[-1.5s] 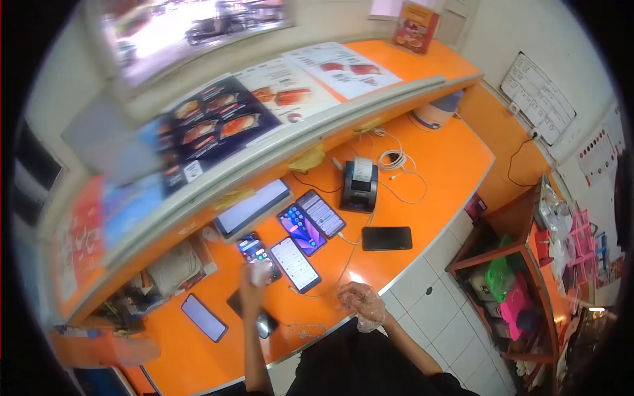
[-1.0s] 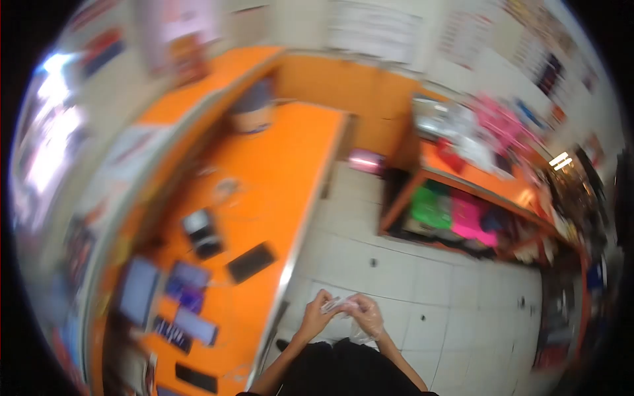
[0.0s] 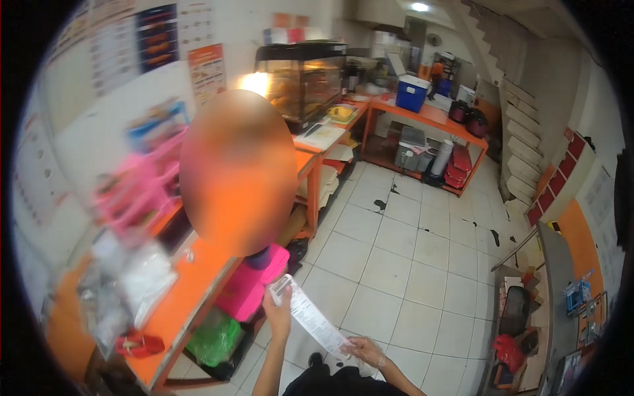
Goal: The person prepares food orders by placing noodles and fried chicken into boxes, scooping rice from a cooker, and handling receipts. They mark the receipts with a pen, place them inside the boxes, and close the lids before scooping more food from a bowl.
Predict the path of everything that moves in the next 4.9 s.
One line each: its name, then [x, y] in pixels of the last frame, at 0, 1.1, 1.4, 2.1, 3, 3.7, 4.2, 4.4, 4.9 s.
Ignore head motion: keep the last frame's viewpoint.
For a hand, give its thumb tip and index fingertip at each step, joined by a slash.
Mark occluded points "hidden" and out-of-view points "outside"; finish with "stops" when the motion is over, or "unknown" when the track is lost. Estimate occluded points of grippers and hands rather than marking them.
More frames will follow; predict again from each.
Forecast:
white paper receipt: [313, 319] [340, 103] [338, 84] [327, 52] [326, 56] [320, 46] stops
white paper receipt: hidden [332, 103] [332, 83] [327, 58] [325, 68] [317, 69] [318, 72] [321, 73] [322, 80]
left hand: [289, 289]/[284, 286] [341, 103]/[334, 102] [343, 85]/[336, 82] [333, 56]/[329, 58] [330, 65]/[326, 66] [319, 67]/[319, 69] [319, 71]/[313, 70] [322, 74]/[315, 72] [325, 81]/[323, 82]
right hand: [343, 348]/[339, 347] [342, 101]/[342, 100] [340, 77]/[339, 80] [325, 44]/[324, 44] [327, 43]/[324, 42] [322, 44]/[321, 44] [327, 53]/[326, 51] [325, 71]/[322, 69] [323, 79]/[321, 78]

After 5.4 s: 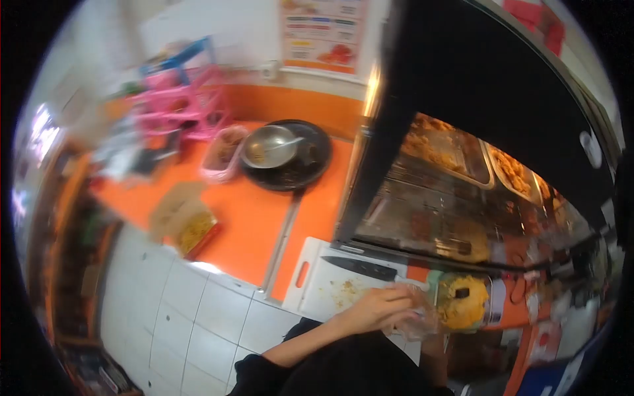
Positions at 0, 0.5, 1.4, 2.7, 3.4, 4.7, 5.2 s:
white paper receipt: [423, 293] [405, 320] [400, 284] [512, 149] [527, 147] [539, 144] [545, 148]
left hand: [411, 317]/[414, 305] [395, 308]/[400, 303] [388, 269]/[387, 266] [571, 104]/[578, 96] [567, 105]/[579, 101] [579, 105]/[579, 96] [576, 109]/[580, 100]
right hand: [402, 318]/[400, 287] [418, 311]/[406, 302] [429, 303]/[433, 299] [474, 231]/[469, 219] [500, 208]/[494, 202] [506, 200]/[501, 200] [518, 203]/[513, 207]

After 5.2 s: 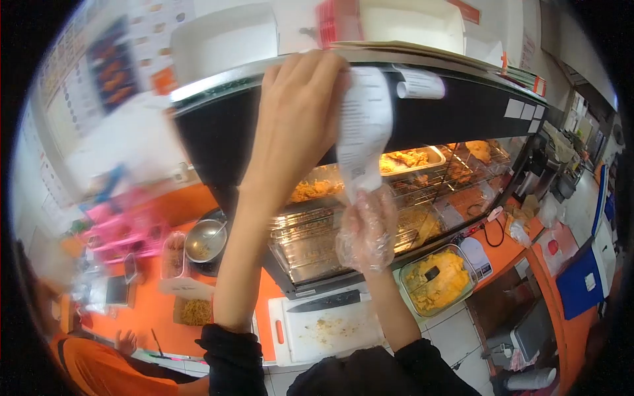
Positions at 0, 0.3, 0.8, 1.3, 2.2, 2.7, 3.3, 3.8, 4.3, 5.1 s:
white paper receipt: [364, 131] [364, 128] [368, 95] [361, 93] stops
piece of fried chicken: hidden hidden hidden hidden [472, 173] [447, 178] [473, 223] [260, 313] hidden hidden
sliding glass door of the food warmer: [446, 193] [446, 193] [446, 193] [455, 188] [420, 192] [393, 194] stops
left hand: [343, 83]/[344, 70] [354, 81]/[354, 65] [348, 82]/[351, 64] [314, 143]/[256, 133] [409, 248]/[406, 250] [370, 296]/[366, 298] [323, 329]/[329, 324] [223, 337]/[220, 335] [177, 315]/[182, 301] [180, 319]/[178, 311]
right hand: [363, 193]/[364, 198] [360, 195]/[359, 191] [410, 214]/[403, 205] [510, 191]/[518, 183] [484, 197]/[478, 190] [440, 195]/[442, 186] [470, 230]/[469, 221] [266, 310]/[258, 303] [193, 312]/[183, 306] [202, 314]/[192, 316]

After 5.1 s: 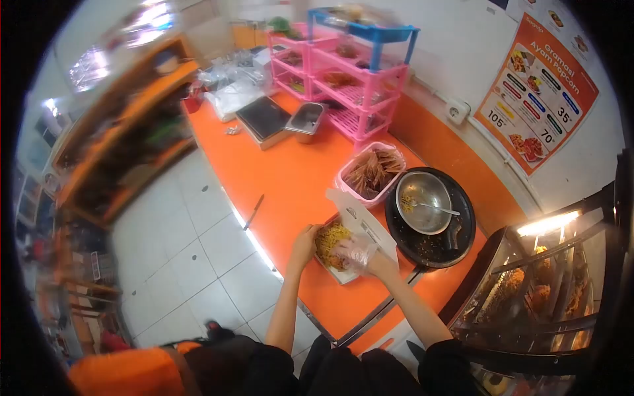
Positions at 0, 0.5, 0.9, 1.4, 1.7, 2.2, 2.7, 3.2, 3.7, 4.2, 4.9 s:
left hand: [314, 236]/[321, 226] [301, 233]/[306, 228] [405, 224]/[402, 208] [513, 374]/[518, 368] outside outside outside outside outside outside outside
right hand: [347, 264]/[335, 254] [362, 275]/[361, 262] [447, 363]/[447, 353] outside outside outside unknown

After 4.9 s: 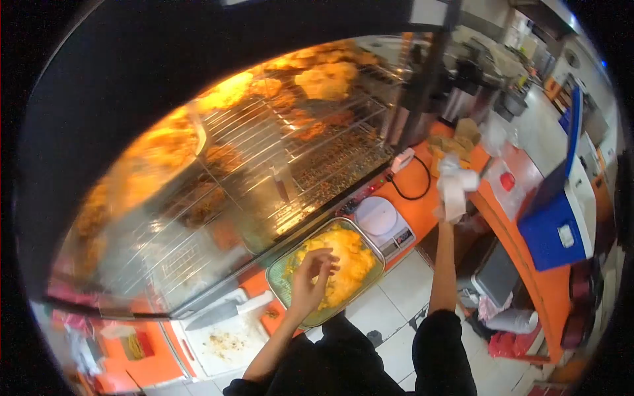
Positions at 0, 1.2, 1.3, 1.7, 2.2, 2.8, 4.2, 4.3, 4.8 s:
white paper receipt: hidden hidden hidden hidden hidden [121, 299] [109, 365] [107, 359] [115, 332]
left hand: [330, 264]/[328, 249] [251, 344]/[252, 338] [243, 348]/[244, 342] [112, 334]/[109, 325] unknown
right hand: [444, 185]/[453, 178] [387, 201]/[383, 191] [367, 210]/[363, 198] [197, 274]/[188, 241] unknown

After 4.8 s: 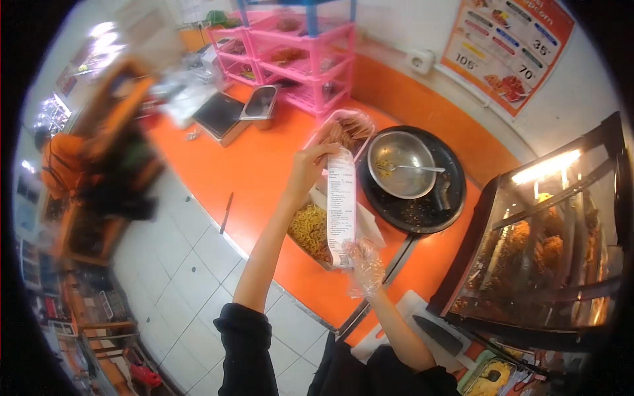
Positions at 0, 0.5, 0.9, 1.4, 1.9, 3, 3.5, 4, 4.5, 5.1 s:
white paper receipt: [341, 208] [338, 213] [340, 221] [339, 223] [340, 221] hidden hidden hidden hidden hidden
left hand: [329, 158]/[336, 149] [327, 160]/[338, 156] [339, 172]/[339, 170] [343, 200]/[339, 180] [346, 193]/[348, 169] [480, 225]/[494, 220] unknown

